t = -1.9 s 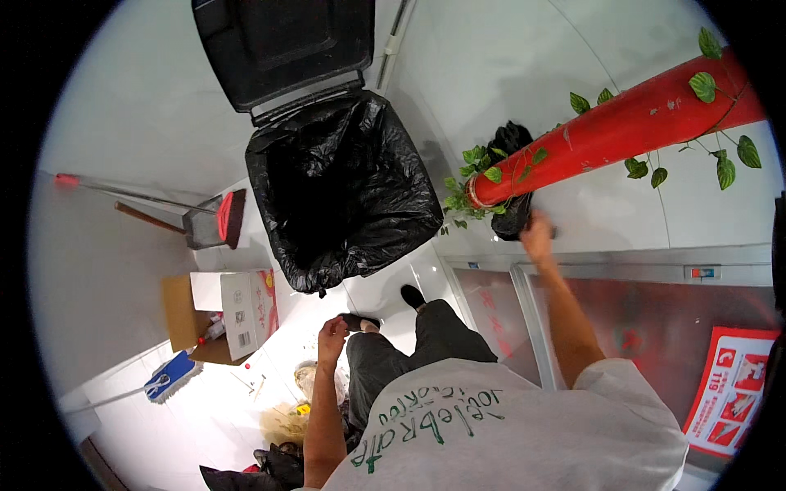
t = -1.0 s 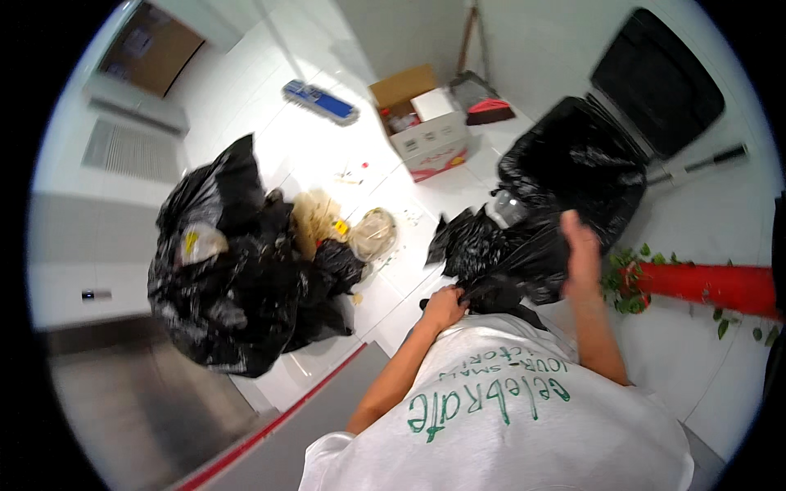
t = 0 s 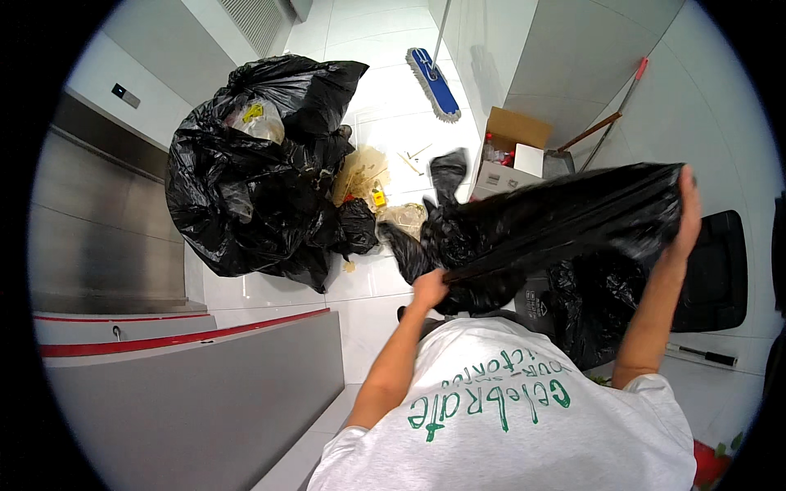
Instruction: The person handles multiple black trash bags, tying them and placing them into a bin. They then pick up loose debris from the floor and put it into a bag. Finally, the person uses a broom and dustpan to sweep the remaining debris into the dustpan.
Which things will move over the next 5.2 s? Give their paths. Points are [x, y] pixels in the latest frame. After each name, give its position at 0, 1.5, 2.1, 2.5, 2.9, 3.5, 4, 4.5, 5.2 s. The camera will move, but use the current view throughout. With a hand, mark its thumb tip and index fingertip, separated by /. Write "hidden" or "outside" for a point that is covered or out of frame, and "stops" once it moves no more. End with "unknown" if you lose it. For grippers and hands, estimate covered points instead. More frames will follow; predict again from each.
loose black trash bag: [534, 231] [476, 220] [558, 232] [484, 254] [473, 254] [470, 279] [461, 280] [449, 288] [438, 316]
left hand: [442, 283]/[442, 276] [298, 217]/[307, 227] [462, 233]/[456, 211] [383, 289]/[375, 285] [372, 242]/[377, 256] [401, 227]/[404, 223] [434, 253]/[434, 255] [420, 282]/[417, 272] [372, 325]/[371, 318]
right hand: [684, 184]/[673, 170] [600, 143]/[598, 141] [468, 256]/[462, 226] [549, 176]/[542, 175] [513, 196]/[515, 182] [448, 243]/[447, 252] [449, 264]/[449, 259] [439, 269]/[437, 263] [383, 321]/[389, 318]

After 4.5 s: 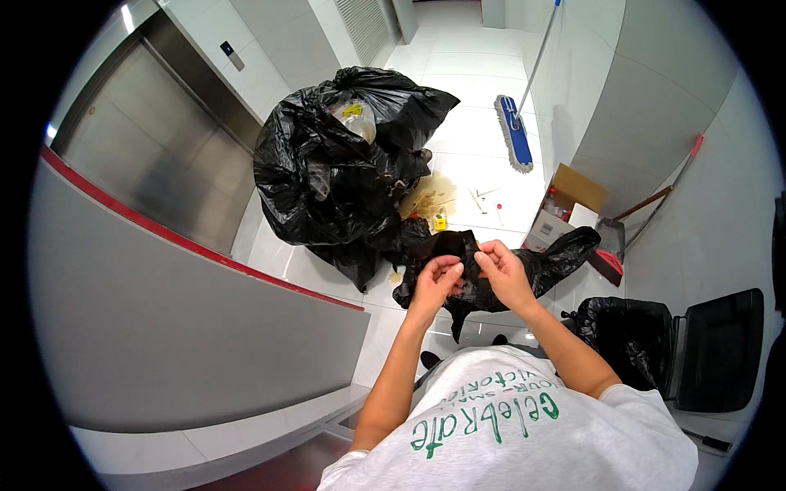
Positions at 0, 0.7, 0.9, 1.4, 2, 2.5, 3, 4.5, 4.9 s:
loose black trash bag: [481, 276] [468, 297] [445, 308] [451, 296] [447, 295] [426, 277] [415, 250] [483, 278] [497, 251]
left hand: [460, 267]/[459, 262] [409, 295]/[409, 291] [398, 299]/[399, 294] [395, 301]/[393, 295] [382, 297]/[391, 292] [324, 278]/[318, 284] [414, 283]/[412, 274] [316, 266]/[321, 264] [406, 312]/[406, 311]
right hand: [477, 260]/[477, 256] [421, 287]/[426, 288] [414, 284]/[416, 284] [407, 287]/[409, 290] [432, 269]/[429, 273] [505, 210]/[515, 202] [493, 219]/[485, 216] [652, 213]/[641, 211] [544, 284]/[548, 276]

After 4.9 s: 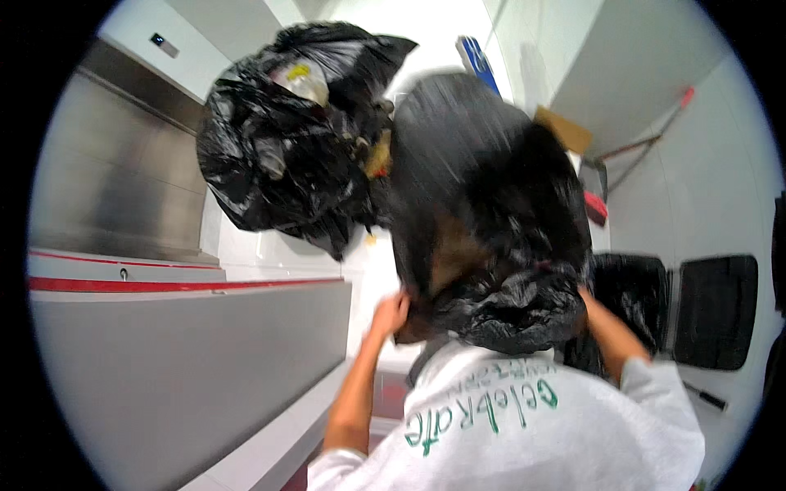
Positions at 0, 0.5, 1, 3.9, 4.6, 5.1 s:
loose black trash bag: [489, 221] hidden hidden [324, 116] [307, 127] [311, 114]
left hand: [394, 300]/[394, 297] [377, 294]/[377, 290] [449, 281]/[446, 275] [238, 90]/[250, 85] [247, 178]/[232, 174] [277, 97]/[264, 87]
right hand: [545, 257]/[548, 245] [566, 194]/[552, 195] [580, 147]/[567, 154] [290, 79]/[295, 64] [292, 57]/[292, 56] [278, 78]/[276, 80]

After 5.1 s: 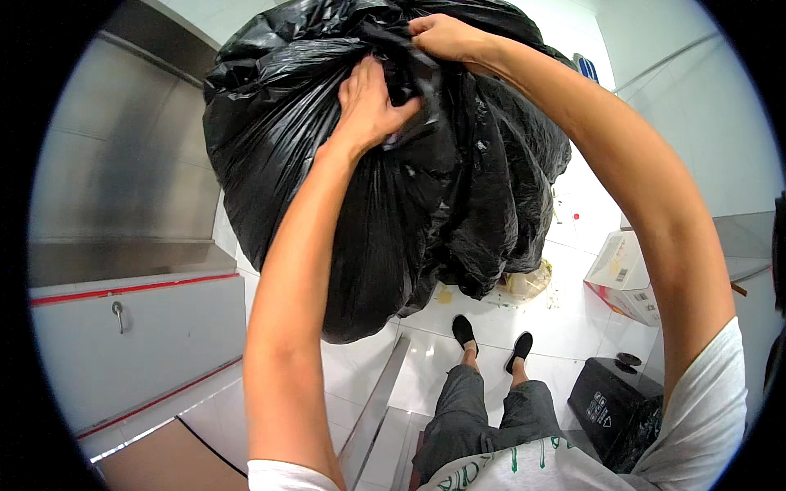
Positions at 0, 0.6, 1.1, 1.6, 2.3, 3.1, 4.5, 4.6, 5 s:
loose black trash bag: [473, 160] [478, 157] [511, 171] [514, 160] [481, 179] [492, 200] [589, 246] [593, 250] [591, 253]
left hand: [412, 92]/[382, 54] [369, 60]/[375, 49] [315, 43]/[356, 27] [314, 65]/[354, 44] [437, 128]/[441, 111] [403, 74]/[417, 67] [551, 248]/[553, 230] [531, 251]/[535, 236] [539, 261]/[544, 249]
right hand: [418, 47]/[411, 49] [466, 97]/[470, 77] [620, 139]/[605, 145] [554, 98]/[540, 107] [415, 59]/[403, 70] [525, 219]/[522, 193] [608, 304]/[598, 285] [616, 310]/[608, 302] [604, 287]/[607, 271]

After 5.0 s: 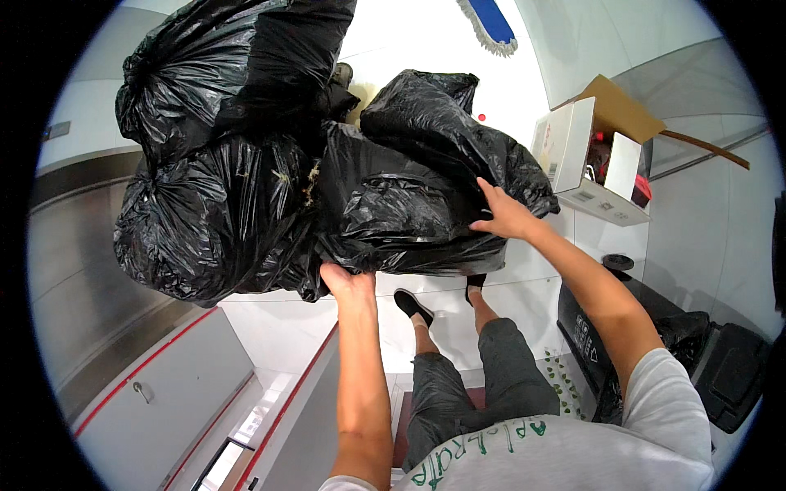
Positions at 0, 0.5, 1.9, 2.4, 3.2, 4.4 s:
loose black trash bag: [424, 184] [411, 188] [475, 172] [529, 169] [554, 195] [581, 222]
clear plastic bag with yellow label: hidden hidden [384, 165] [395, 183] [422, 193] [461, 195]
left hand: [323, 240]/[335, 218] [280, 250]/[293, 226] [528, 215]/[513, 195] [547, 197]/[534, 185] [486, 195]/[491, 208] [575, 314]/[559, 327]
right hand: [480, 216]/[485, 189] [517, 164]/[521, 167] [466, 108]/[467, 127] [624, 111]/[602, 114] [695, 227]/[682, 205] [682, 195]/[689, 184]

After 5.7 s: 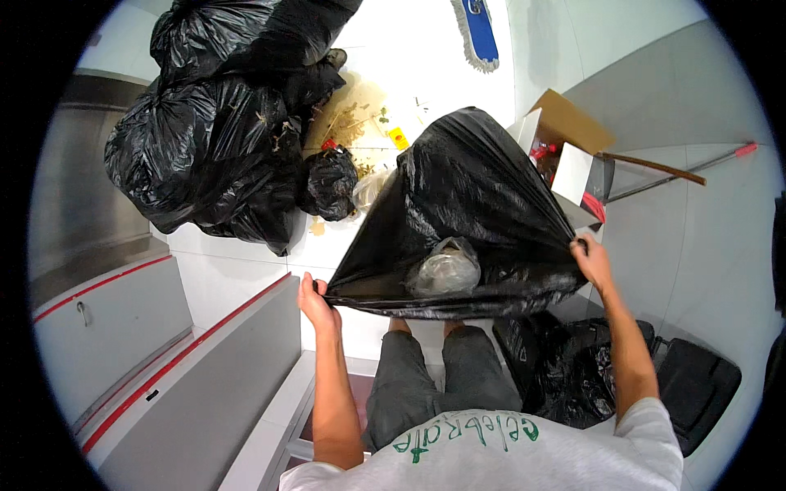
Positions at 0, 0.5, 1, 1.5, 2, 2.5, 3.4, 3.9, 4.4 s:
loose black trash bag: [461, 221] [467, 223] [398, 313] [291, 403] [304, 334] [302, 331] [315, 310] [304, 314] [327, 319]
left hand: [304, 273]/[312, 284] [363, 320]/[341, 319] [259, 311]/[271, 320] [188, 409]/[200, 410] [248, 370]/[245, 370] [290, 381]/[280, 368] [323, 363]/[333, 367] [267, 397]/[270, 390] [286, 401]/[276, 404]
right hand: [579, 246]/[581, 241] [589, 205]/[596, 197] [583, 250]/[574, 231] [357, 454]/[371, 454] [333, 365]/[342, 366] [386, 347]/[393, 345] [336, 302]/[335, 296] [366, 196]/[371, 198] [368, 178]/[371, 171]

